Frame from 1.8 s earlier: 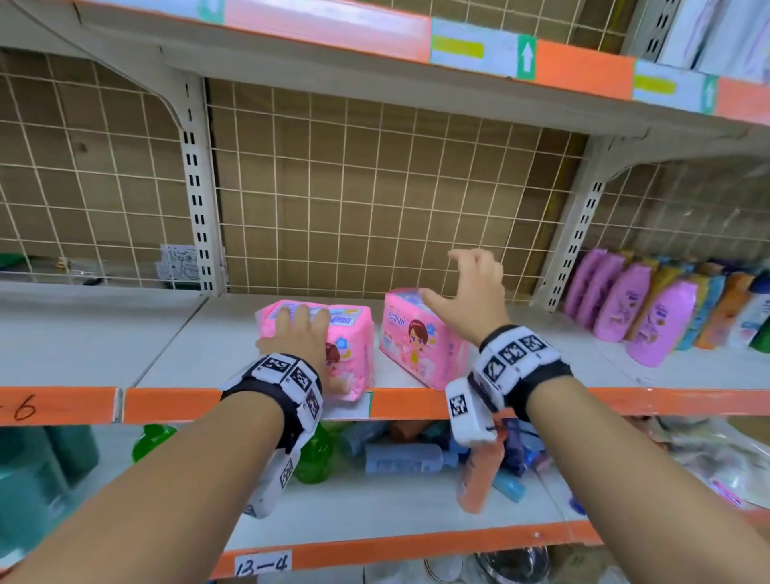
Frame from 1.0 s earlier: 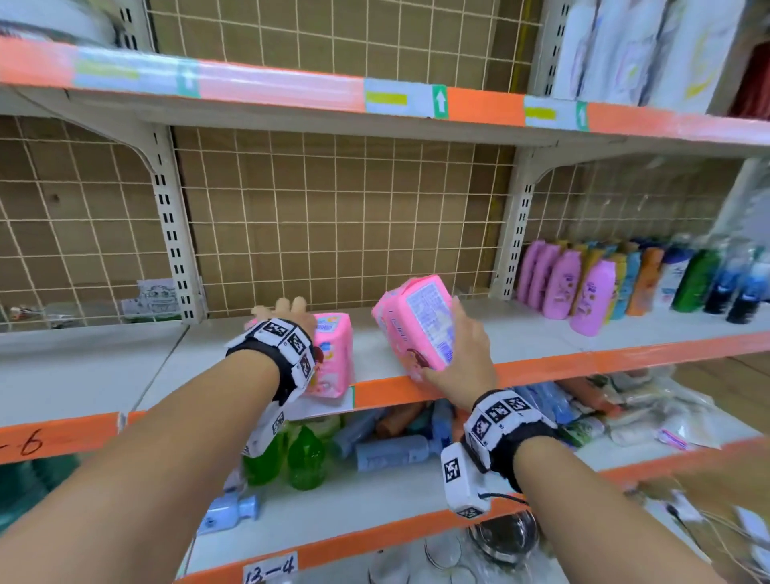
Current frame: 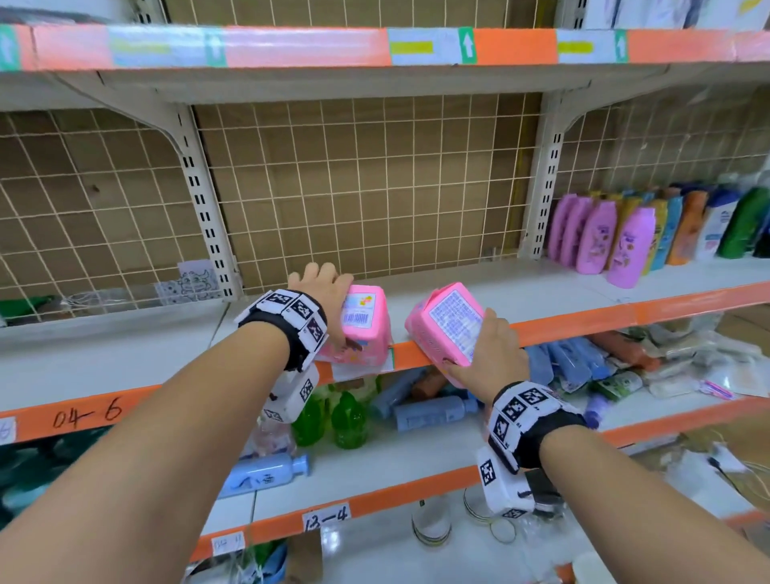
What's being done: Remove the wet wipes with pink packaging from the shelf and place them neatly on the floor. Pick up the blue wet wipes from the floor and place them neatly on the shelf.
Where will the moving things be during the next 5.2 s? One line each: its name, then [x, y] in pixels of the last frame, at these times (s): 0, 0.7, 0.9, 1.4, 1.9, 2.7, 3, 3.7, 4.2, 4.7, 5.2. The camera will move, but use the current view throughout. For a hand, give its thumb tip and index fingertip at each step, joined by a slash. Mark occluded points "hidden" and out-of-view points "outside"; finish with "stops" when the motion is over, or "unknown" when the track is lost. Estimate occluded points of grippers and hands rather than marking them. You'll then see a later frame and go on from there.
pink wet wipes pack: [351, 325] outside outside outside outside outside outside outside outside hidden hidden
pink wet wipes pack: [448, 326] [457, 560] outside outside outside outside outside outside outside hidden hidden
left hand: [356, 355]/[347, 283] outside outside outside outside outside outside outside outside outside outside
right hand: [440, 356]/[486, 309] outside/[476, 538] outside outside outside outside outside outside outside outside outside

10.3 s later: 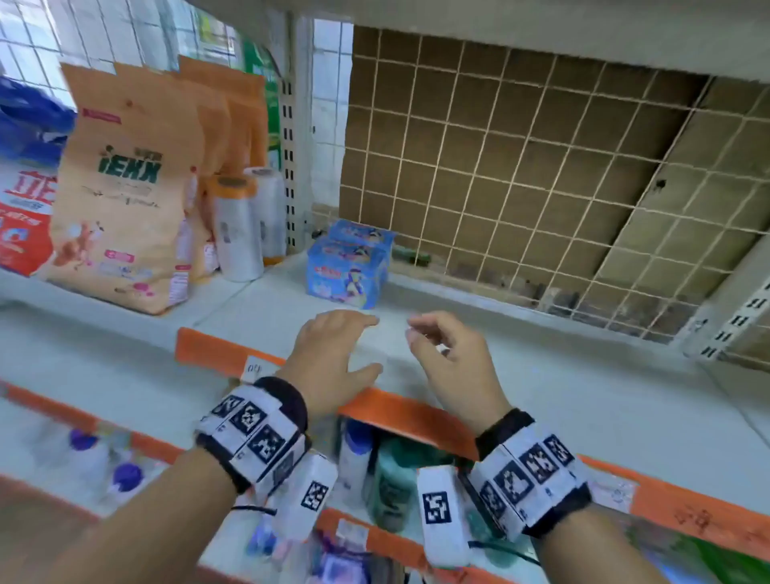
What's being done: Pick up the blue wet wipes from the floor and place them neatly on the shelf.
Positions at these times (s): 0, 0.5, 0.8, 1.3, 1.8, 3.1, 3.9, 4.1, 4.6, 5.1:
small blue wet wipes pack: outside outside outside outside outside [183, 510] [369, 355] [411, 355] [407, 334] [411, 311]
small blue wet wipes pack: outside outside outside outside outside [325, 491] [441, 343] [431, 312] [435, 292] [428, 267]
left hand: [384, 366]/[377, 319] outside unknown
right hand: [408, 337]/[402, 330] outside outside outside outside [350, 538]/[357, 505] [455, 351]/[466, 332] [437, 326]/[444, 319] [409, 346]/[440, 292] [399, 322]/[439, 268]

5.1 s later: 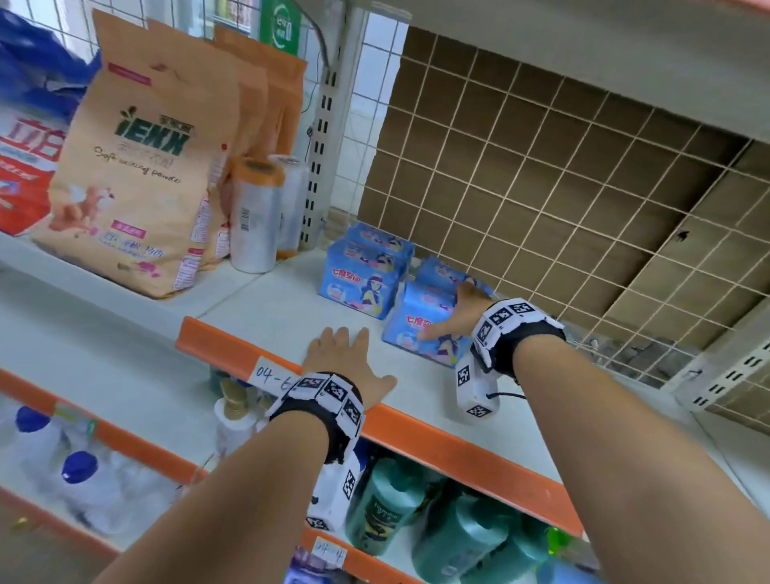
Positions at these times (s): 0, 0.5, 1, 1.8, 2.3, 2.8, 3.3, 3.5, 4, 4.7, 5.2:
small blue wet wipes pack: [427, 323] [426, 309] [421, 307] [422, 299] [422, 289] stops
small blue wet wipes pack: [450, 281] [445, 269] [438, 266] [449, 273] [441, 267] stops
left hand: [391, 372]/[364, 320] [390, 371]/[362, 327] [390, 371]/[362, 327] [389, 370]/[365, 331] [364, 510]/[342, 462] outside outside outside outside outside outside
right hand: [418, 333]/[460, 282] [416, 319]/[458, 270] [410, 318]/[445, 273] [376, 296]/[391, 256] outside outside outside outside outside outside outside

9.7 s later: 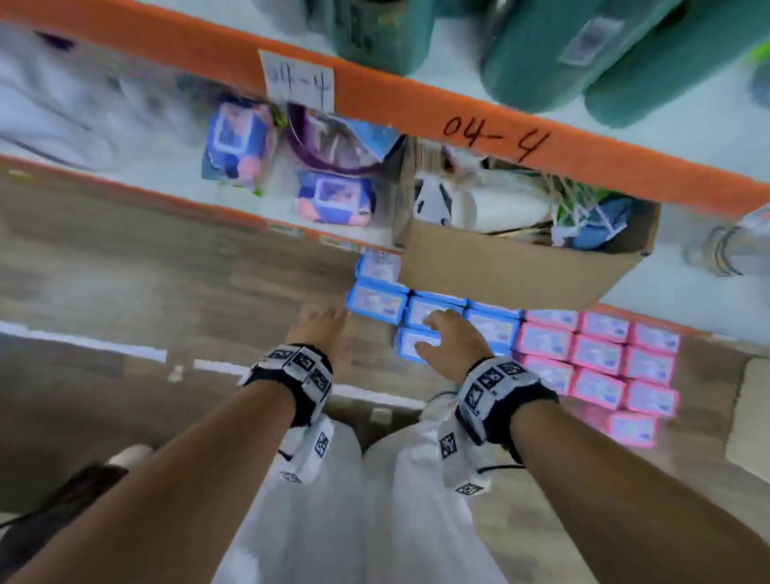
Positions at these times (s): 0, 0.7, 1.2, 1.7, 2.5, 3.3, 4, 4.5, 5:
large blue wet wipes pack: [377, 301] [376, 302] [355, 311] [354, 326] hidden hidden hidden hidden hidden
large blue wet wipes pack: [380, 267] [380, 267] [374, 273] [362, 278] hidden hidden hidden hidden hidden
left hand: [342, 345]/[344, 307] [381, 310]/[393, 286] [357, 315]/[364, 297] [351, 347]/[344, 309] unknown
right hand: [414, 337]/[422, 325] [401, 293]/[401, 275] [381, 298]/[395, 266] [376, 302]/[384, 262] unknown

